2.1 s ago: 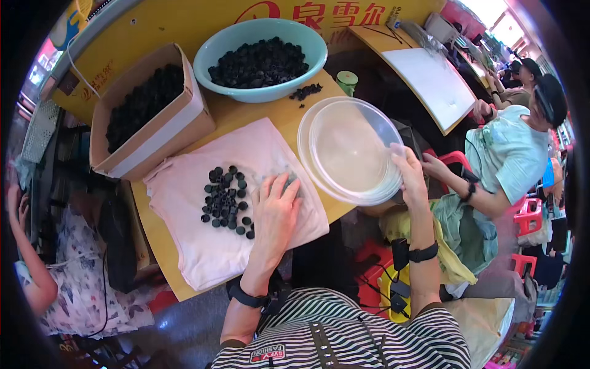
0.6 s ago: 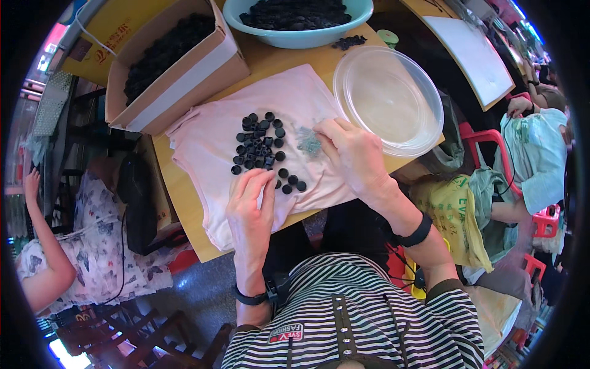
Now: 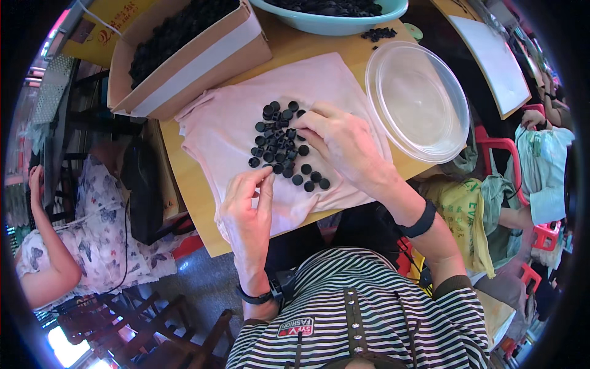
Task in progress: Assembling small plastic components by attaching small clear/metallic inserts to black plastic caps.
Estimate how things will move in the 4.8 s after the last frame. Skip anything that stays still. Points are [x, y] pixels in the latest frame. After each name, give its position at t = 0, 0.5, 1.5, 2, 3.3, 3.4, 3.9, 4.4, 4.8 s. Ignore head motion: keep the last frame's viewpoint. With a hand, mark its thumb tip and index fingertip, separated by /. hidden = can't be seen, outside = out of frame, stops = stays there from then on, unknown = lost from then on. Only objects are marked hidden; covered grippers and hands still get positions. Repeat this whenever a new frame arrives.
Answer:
small black plastic plunger: [299, 116] [302, 140] [329, 168] hidden [365, 173] [363, 176] [354, 186] [349, 177] [356, 173]
tiny metal spring: hidden hidden hidden hidden [362, 179] [360, 181] [351, 187] [345, 178] [351, 174]
left hand: [270, 180]/[267, 172] [290, 154]/[286, 144] [322, 169]/[322, 167] [307, 123]/[310, 115] [355, 189]/[353, 180] [352, 191]/[352, 184] [346, 200]/[341, 189] [304, 143]/[289, 135] [319, 163]/[314, 148]
right hand: [306, 135]/[301, 124] [312, 149]/[307, 133] [334, 177]/[334, 163] [347, 182]/[342, 169] [379, 175]/[362, 162] [375, 178]/[360, 166] [364, 191]/[354, 180] [355, 183]/[349, 171] [361, 185]/[354, 168]

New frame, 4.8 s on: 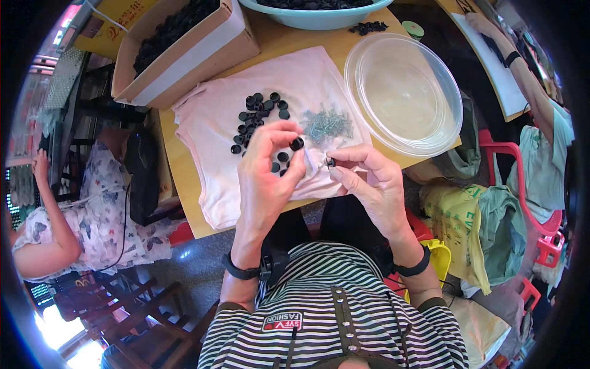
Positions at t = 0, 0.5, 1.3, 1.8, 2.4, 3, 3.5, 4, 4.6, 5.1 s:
small black plastic plunger: [331, 162] [331, 171] [314, 175] [306, 176] [309, 173] [316, 175] [316, 171] [322, 170] [332, 75] hidden
black plastic cap: [296, 144] [309, 173] [301, 178] [294, 175] [301, 174] [309, 180] [311, 176] [318, 174] [329, 77] hidden
tiny metal spring: [325, 163] [321, 173] [308, 176] hidden hidden hidden hidden hidden hidden hidden
left hand: [297, 151]/[290, 136] [307, 187]/[299, 163] [296, 187]/[292, 166] [283, 183]/[285, 162] [297, 184]/[295, 162] [305, 189]/[303, 170] [310, 185]/[304, 172] [316, 184]/[310, 173] [285, 165]/[288, 149] [246, 159]/[247, 148]
right hand: [336, 175]/[330, 157] [339, 180]/[330, 160] [324, 184]/[317, 161] [317, 185]/[311, 164] [321, 184]/[313, 164] [325, 183]/[319, 166] [322, 188]/[319, 164] [327, 181]/[324, 161] [337, 88]/[343, 77] [295, 100]/[298, 96]

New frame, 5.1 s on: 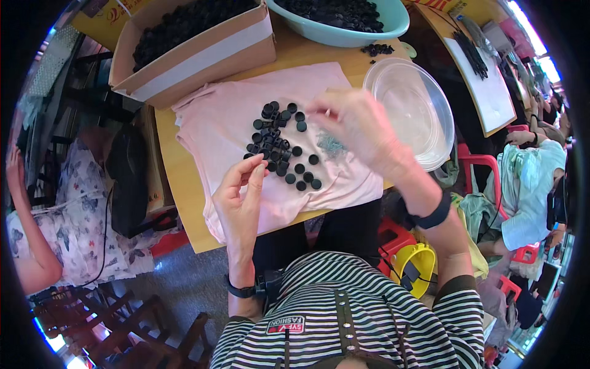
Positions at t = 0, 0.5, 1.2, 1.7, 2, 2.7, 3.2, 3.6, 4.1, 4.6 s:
small black plastic plunger: hidden [301, 123] [323, 144] [338, 160] [347, 170] [342, 170] [346, 175] [354, 183] [347, 189] [349, 192]
tiny metal spring: hidden hidden hidden hidden hidden [335, 169] [329, 179] [346, 185] [344, 192] [347, 192]
left hand: [261, 168]/[259, 157] [278, 175]/[277, 164] [318, 127]/[317, 120] [311, 128]/[311, 123] [316, 137]/[316, 132] [331, 170]/[330, 165] [324, 184]/[321, 177] [339, 194]/[338, 184] [336, 201]/[343, 192] [339, 202]/[345, 189]
right hand: [317, 113]/[318, 109] [298, 130]/[297, 120] [351, 192]/[345, 177] [351, 191]/[341, 174] [350, 181]/[351, 169] [347, 175]/[349, 169] [351, 182]/[353, 171] [366, 184]/[353, 176] [360, 189]/[346, 185] [357, 195]/[350, 184]

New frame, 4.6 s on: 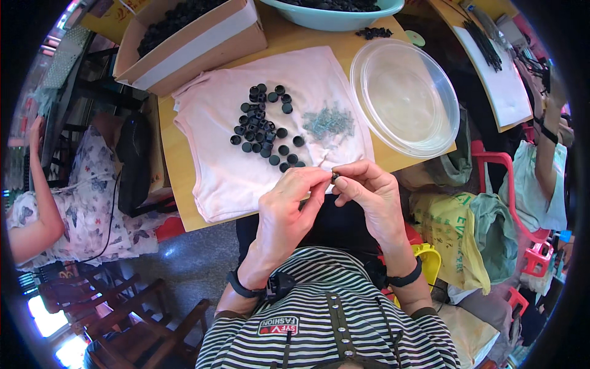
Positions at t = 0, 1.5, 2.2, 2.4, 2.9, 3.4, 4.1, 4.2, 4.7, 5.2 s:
small black plastic plunger: [335, 177] [345, 169] [337, 171] [331, 169] [328, 172] [328, 170] [321, 170] [320, 170] [321, 166] [319, 162]
black plastic cap: hidden [323, 175] [318, 172] [308, 173] [312, 174] [318, 171] [313, 170] stops
left hand: [322, 187]/[327, 172] [320, 187]/[316, 164] [314, 184]/[310, 161] [296, 179]/[299, 161] [304, 185]/[301, 164] [312, 183]/[307, 161] [305, 179]/[305, 158] [306, 179]/[306, 158] stops
right hand: [342, 180]/[336, 168] [361, 171]/[347, 161] [346, 175]/[340, 161] [340, 177]/[337, 162] [336, 180]/[336, 166] [337, 185]/[338, 162] [331, 186]/[333, 166] [332, 186]/[333, 164] [330, 177]/[331, 161] [325, 182]/[326, 159]

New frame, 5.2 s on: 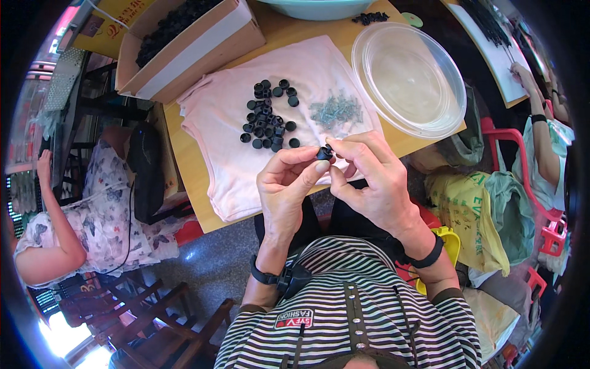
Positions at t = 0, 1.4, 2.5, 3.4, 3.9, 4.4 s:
small black plastic plunger: [328, 150] outside hidden hidden hidden hidden
black plastic cap: [323, 154] outside hidden hidden hidden hidden
small black plastic plunger: hidden hidden [301, 140] [349, 155] [349, 147] [335, 152]
left hand: [321, 168]/[313, 150] [252, 133]/[246, 123] [295, 142]/[288, 125] [316, 138]/[313, 133] [326, 149]/[325, 133] [319, 161]/[316, 149]
right hand: [336, 169]/[335, 146] outside [309, 150]/[313, 138] [356, 164]/[351, 150] [364, 152]/[349, 139] [352, 154]/[335, 145]

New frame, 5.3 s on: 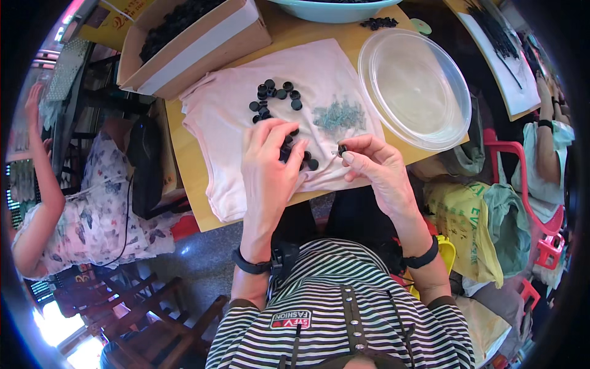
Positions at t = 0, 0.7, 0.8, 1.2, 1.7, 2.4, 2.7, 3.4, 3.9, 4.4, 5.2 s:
small black plastic plunger: [342, 149] [341, 143] [339, 143] [340, 155] [348, 150] [329, 158] [328, 158] [327, 156] [326, 153] [328, 157] [342, 4]
black plastic cap: hidden [315, 141] [316, 145] [323, 160] [327, 161] [314, 159] [317, 160] [322, 160] [321, 158] [324, 158] [338, 6]
tiny metal spring: [336, 152] [334, 144] [332, 146] [331, 159] [343, 152] [322, 159] hidden hidden hidden hidden hidden
left hand: [306, 147]/[299, 127] [316, 151]/[313, 130] [320, 156]/[312, 126] [326, 168]/[321, 148] [324, 176]/[320, 153] [308, 171]/[302, 148] [311, 171]/[306, 150] [319, 170]/[317, 154] [320, 170]/[316, 157] [323, 170]/[318, 161] [281, 115]/[274, 104]
right hand: [350, 156]/[344, 147] [349, 155]/[342, 138] [348, 154]/[341, 136] [351, 163]/[341, 146] [365, 155]/[348, 139] [338, 167]/[335, 151] [333, 171]/[336, 156] [343, 163]/[336, 145] [335, 168]/[328, 141] [335, 167]/[334, 146] [342, 25]/[348, 16]

